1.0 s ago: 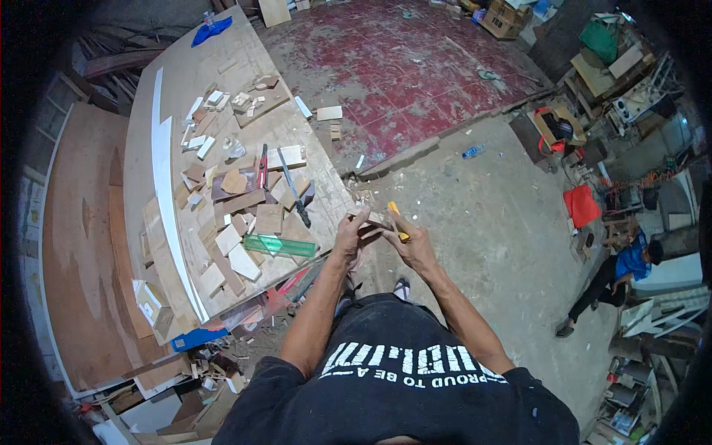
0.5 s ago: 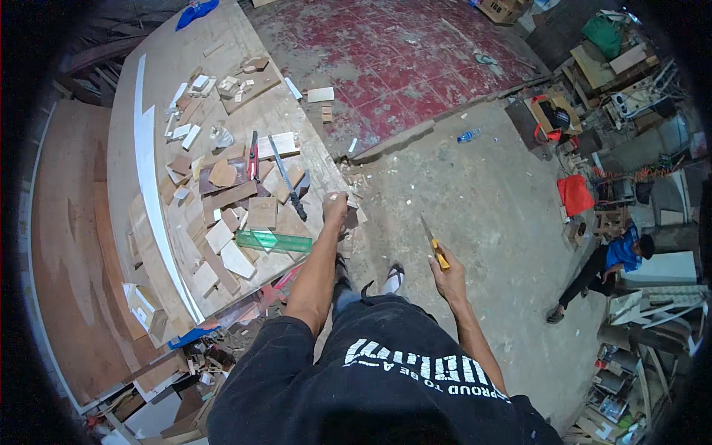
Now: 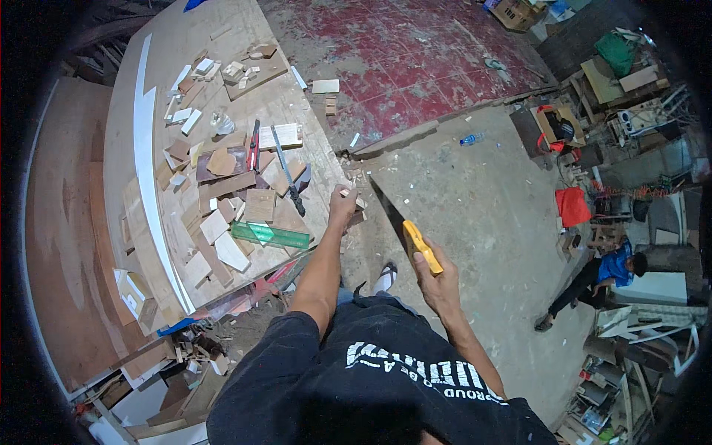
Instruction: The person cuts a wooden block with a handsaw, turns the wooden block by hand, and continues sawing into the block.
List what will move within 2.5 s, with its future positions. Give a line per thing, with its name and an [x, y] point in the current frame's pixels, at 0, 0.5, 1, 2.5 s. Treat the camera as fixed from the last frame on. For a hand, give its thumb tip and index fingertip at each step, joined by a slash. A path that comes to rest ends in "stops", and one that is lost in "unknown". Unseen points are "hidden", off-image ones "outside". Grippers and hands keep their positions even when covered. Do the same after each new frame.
yellow-handled handsaw: [405, 225] [392, 234] [389, 234] [385, 236]
right hand: [416, 258]/[423, 241] [403, 270]/[411, 252] [390, 270]/[403, 249] [393, 276]/[398, 254]

